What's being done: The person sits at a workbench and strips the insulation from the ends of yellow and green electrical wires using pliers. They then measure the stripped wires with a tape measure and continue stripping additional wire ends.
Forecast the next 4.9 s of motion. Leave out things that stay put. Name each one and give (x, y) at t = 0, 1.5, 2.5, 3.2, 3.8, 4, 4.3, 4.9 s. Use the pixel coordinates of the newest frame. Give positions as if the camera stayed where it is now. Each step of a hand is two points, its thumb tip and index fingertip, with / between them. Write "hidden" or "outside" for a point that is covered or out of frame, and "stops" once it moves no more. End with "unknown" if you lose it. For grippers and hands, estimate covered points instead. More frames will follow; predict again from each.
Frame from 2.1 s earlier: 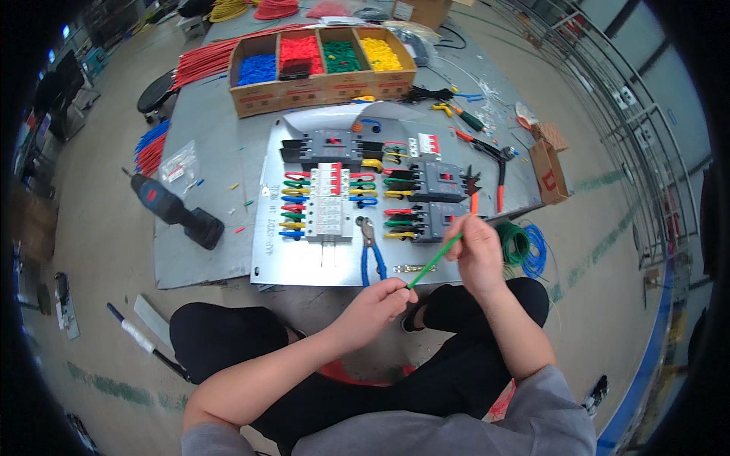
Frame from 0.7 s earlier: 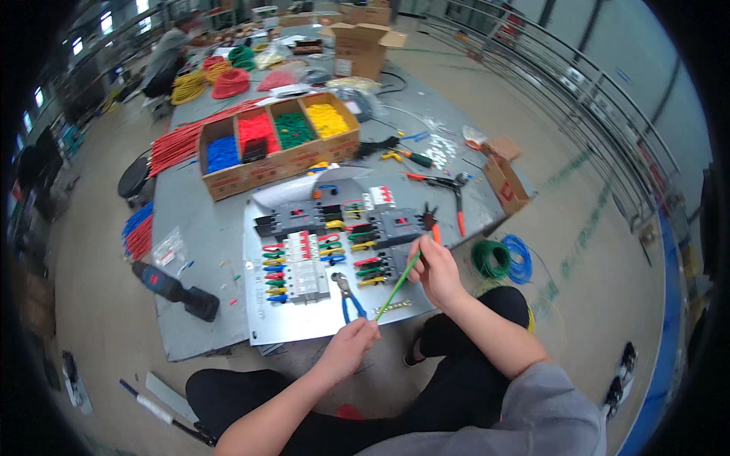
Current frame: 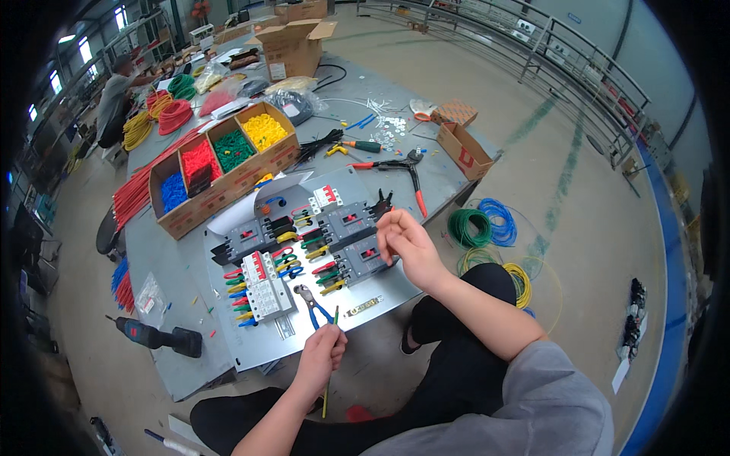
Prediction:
yellow-green wire: (331, 359) (321, 378) (268, 350) (268, 339) (311, 333) (288, 335) (262, 343) (283, 345)
yellow and blue tape measure: (265, 180) hidden (270, 184) (308, 207) (345, 328) (356, 323) (379, 354) (379, 362)
left hand: (336, 328)/(342, 344) (325, 332)/(331, 350) (258, 298)/(270, 312) (260, 295)/(260, 300) (340, 334)/(322, 329) (316, 339)/(293, 335) (262, 320)/(244, 319) (247, 302)/(265, 302)
right hand: (388, 230)/(377, 232) (478, 381)/(372, 359) (260, 198)/(283, 182) (306, 242)/(281, 215) (347, 347)/(325, 319) (349, 338)/(348, 330) (357, 351)/(366, 364) (347, 350)/(347, 366)

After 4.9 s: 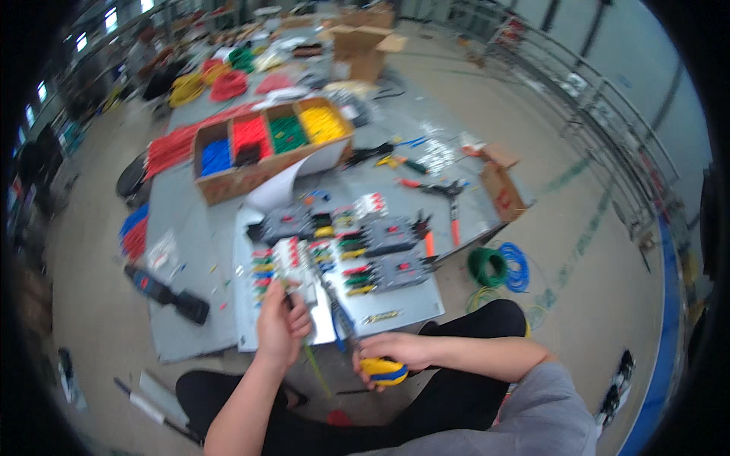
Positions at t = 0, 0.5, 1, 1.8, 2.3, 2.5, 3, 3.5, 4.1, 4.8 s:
yellow-green wire: (301, 334) (310, 341) (312, 341) (316, 338) (322, 334) (323, 336) (328, 336) (335, 336) stops
yellow and blue tape measure: (384, 370) (381, 375) (380, 380) (371, 384) (371, 389) (371, 389) (370, 389) (372, 387) (375, 384) (379, 380)
left hand: (275, 284)/(293, 288) (290, 288)/(306, 299) (292, 289)/(310, 307) (303, 293)/(314, 300) (304, 297)/(319, 300) (305, 298)/(320, 301) (314, 299)/(328, 301) (327, 301)/(335, 299) stops
right hand: (361, 353)/(357, 368) (360, 357)/(357, 373) (357, 362)/(355, 378) (353, 364)/(343, 368) (348, 366)/(334, 373) (344, 365)/(338, 379) (342, 366)/(345, 384) (345, 364)/(349, 379) (349, 360)/(338, 377) (350, 357)/(336, 369)

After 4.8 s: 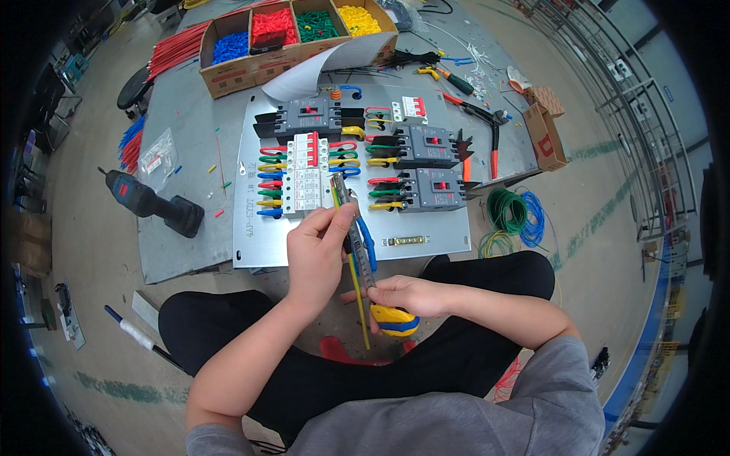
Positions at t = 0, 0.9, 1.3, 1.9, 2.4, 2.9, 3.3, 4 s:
yellow-green wire: (351, 264) (355, 270) (354, 260) (360, 243) (355, 253) (356, 258) stops
left hand: (349, 210)/(357, 218) (348, 208)/(358, 216) (356, 220)/(359, 217) (363, 227)/(368, 228) (349, 219)/(358, 218) (351, 219)/(361, 218) (345, 220)/(359, 221) (343, 221)/(357, 218)
right hand: (367, 288)/(345, 298) (362, 297)/(359, 318) (360, 291)/(357, 307) (366, 279)/(362, 296) (365, 276)/(353, 286) (364, 280)/(345, 289) (361, 283)/(350, 299) (363, 282)/(362, 302)

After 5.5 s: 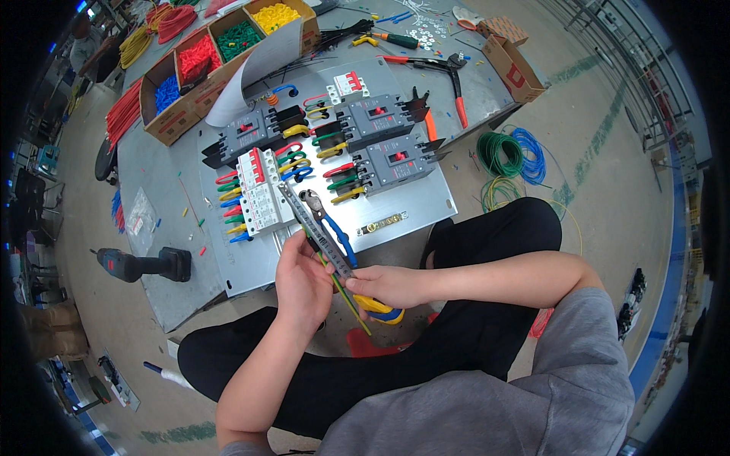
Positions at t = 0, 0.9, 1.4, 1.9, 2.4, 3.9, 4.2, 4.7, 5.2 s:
left hand: (299, 229)/(318, 222) (310, 243)/(320, 228) (305, 238)/(317, 228) (301, 232)/(315, 226) (304, 234)/(320, 229) (315, 237)/(332, 238) (316, 239)/(331, 239) (308, 231)/(329, 231) (310, 235)/(330, 234)

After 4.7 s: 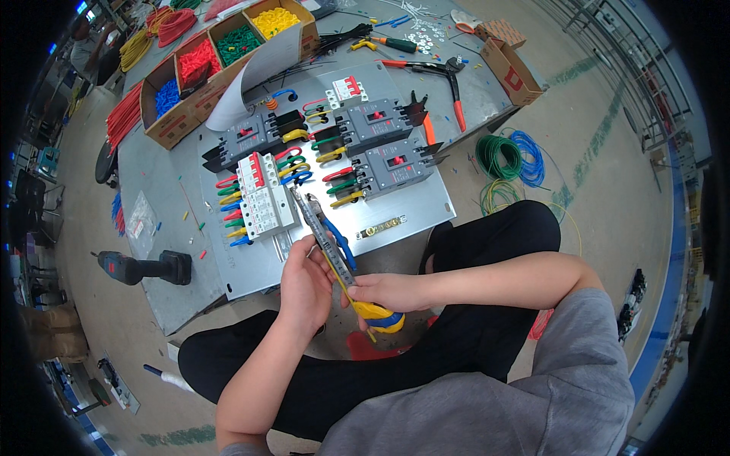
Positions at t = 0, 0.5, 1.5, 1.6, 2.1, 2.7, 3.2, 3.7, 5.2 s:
left hand: (307, 235)/(328, 234) (310, 238)/(329, 238) (317, 249)/(330, 240) (319, 251)/(330, 241) (327, 264)/(333, 242) (327, 264)/(333, 244) (324, 257)/(331, 247) (321, 246)/(330, 245) (317, 241)/(329, 243)

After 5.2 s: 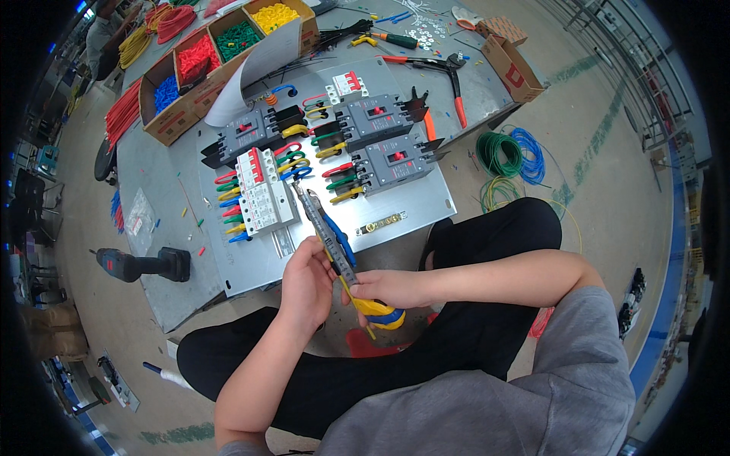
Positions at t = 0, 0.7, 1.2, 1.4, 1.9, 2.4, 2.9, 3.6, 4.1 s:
yellow-green wire: (332, 263) (321, 260) (316, 249) (312, 252) (323, 240) (346, 243) (345, 238) (362, 263) (377, 285)
yellow and blue tape measure: (381, 313) (377, 304) (480, 84) (467, 85) (412, 94) stops
left hand: (317, 238)/(329, 239) (306, 232)/(318, 234) (308, 227)/(320, 227) (306, 228)/(318, 224) (316, 220)/(328, 215) (345, 238)/(360, 245) (349, 244)/(361, 249) (361, 277)/(353, 274) (375, 306)/(366, 295)
right hand: (350, 289)/(347, 303) (349, 272)/(338, 273) (485, 55)/(484, 59) (441, 85)/(447, 79) (389, 109)/(385, 112) (349, 210)/(345, 217) (358, 202)/(347, 221) (362, 215)/(361, 247) (357, 242)/(369, 271)

